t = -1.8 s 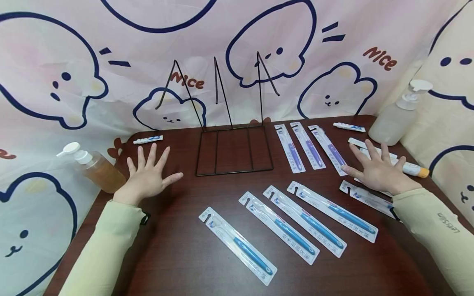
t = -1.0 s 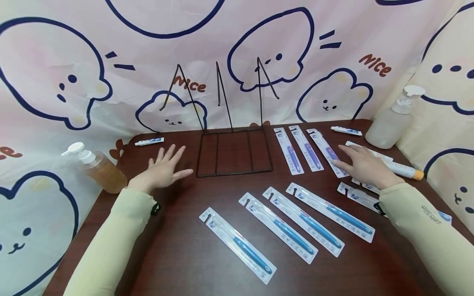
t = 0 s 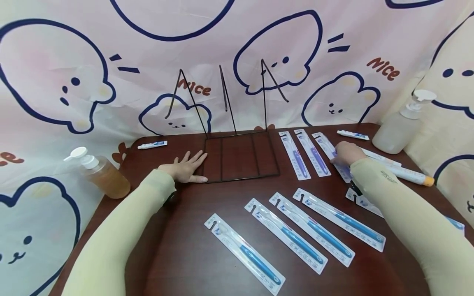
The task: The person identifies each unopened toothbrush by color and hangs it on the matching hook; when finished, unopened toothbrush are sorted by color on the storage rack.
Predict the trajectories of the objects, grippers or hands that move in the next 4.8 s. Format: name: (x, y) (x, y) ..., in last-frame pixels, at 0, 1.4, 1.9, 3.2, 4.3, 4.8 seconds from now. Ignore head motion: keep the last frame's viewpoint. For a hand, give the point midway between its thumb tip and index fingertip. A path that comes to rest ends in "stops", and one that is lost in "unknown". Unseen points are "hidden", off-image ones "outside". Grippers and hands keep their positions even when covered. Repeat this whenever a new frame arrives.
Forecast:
packaged purple toothbrush: (333, 157) (294, 137) (279, 118) (260, 92) stops
packaged purple toothbrush: (313, 152) (313, 152) (313, 152) (313, 152) (319, 156) (324, 137)
right hand: (330, 158) (287, 145) (272, 124) (281, 115) (317, 160) (316, 147)

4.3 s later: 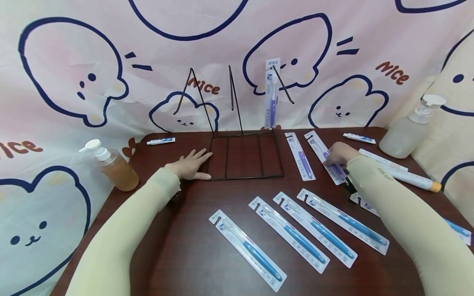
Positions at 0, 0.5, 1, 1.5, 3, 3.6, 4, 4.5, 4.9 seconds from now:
packaged purple toothbrush: (325, 157) (329, 138) (298, 136) (292, 134) (271, 101) stops
packaged purple toothbrush: (300, 156) (300, 156) (300, 156) (300, 156) (300, 156) (304, 158) (312, 163) (319, 139) (299, 136)
right hand: (323, 161) (322, 148) (292, 148) (285, 146) (282, 132) (300, 158) (307, 160) (312, 138) (291, 136)

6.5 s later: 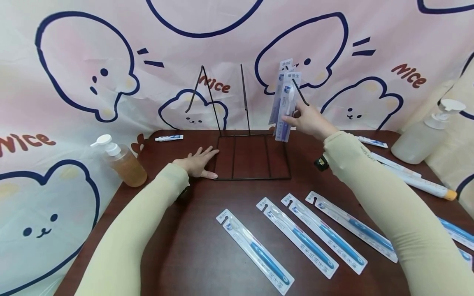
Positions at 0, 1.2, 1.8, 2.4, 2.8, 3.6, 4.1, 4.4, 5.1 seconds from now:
packaged blue toothbrush: (453, 232) (453, 232) (430, 212) (439, 200) (390, 170) (254, 146) (245, 115) (243, 101) (248, 97)
right hand: (280, 110) (396, 181) (411, 208) (412, 192) (361, 164) (242, 139) (236, 111) (236, 100) (251, 124)

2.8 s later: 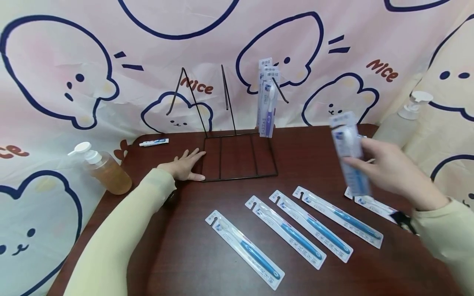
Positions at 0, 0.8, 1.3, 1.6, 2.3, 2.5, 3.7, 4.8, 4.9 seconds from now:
packaged blue toothbrush: (350, 155) (225, 140) (222, 113) (221, 99) (224, 95) stops
packaged blue toothbrush: (385, 210) (385, 210) (385, 210) (385, 210) (385, 210) (386, 211) (390, 211) (343, 163) (320, 158)
right hand: (340, 156) (224, 138) (218, 111) (218, 100) (234, 123) (264, 149) (376, 210) (333, 166) (309, 161)

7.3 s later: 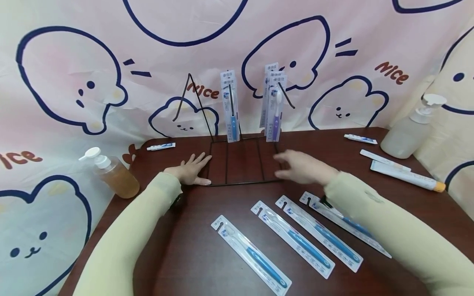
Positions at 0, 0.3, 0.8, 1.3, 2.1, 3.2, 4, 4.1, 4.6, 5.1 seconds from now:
packaged blue toothbrush: (345, 224) (345, 224) (352, 224) (349, 206) (256, 157) (235, 122) stops
packaged blue toothbrush: (319, 233) (319, 233) (319, 233) (319, 233) (319, 233) (319, 233) (319, 233) (319, 233) (329, 227) (329, 199)
right hand: (270, 164) (319, 199) (331, 212) (334, 202) (247, 157) (226, 122) (264, 176) (277, 188) (313, 219) (317, 196)

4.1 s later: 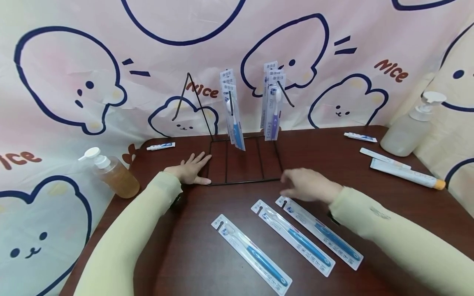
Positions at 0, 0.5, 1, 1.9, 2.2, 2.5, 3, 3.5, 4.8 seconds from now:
packaged blue toothbrush: (319, 232) (329, 225) (329, 197) (242, 149) (242, 146) (239, 135) (233, 122) stops
packaged blue toothbrush: (293, 237) (293, 237) (293, 237) (293, 237) (293, 237) (293, 237) (293, 237) (293, 237) (296, 224)
right hand: (276, 187) (313, 218) (317, 195) (233, 148) (232, 144) (230, 132) (223, 122) (228, 129) (288, 222)

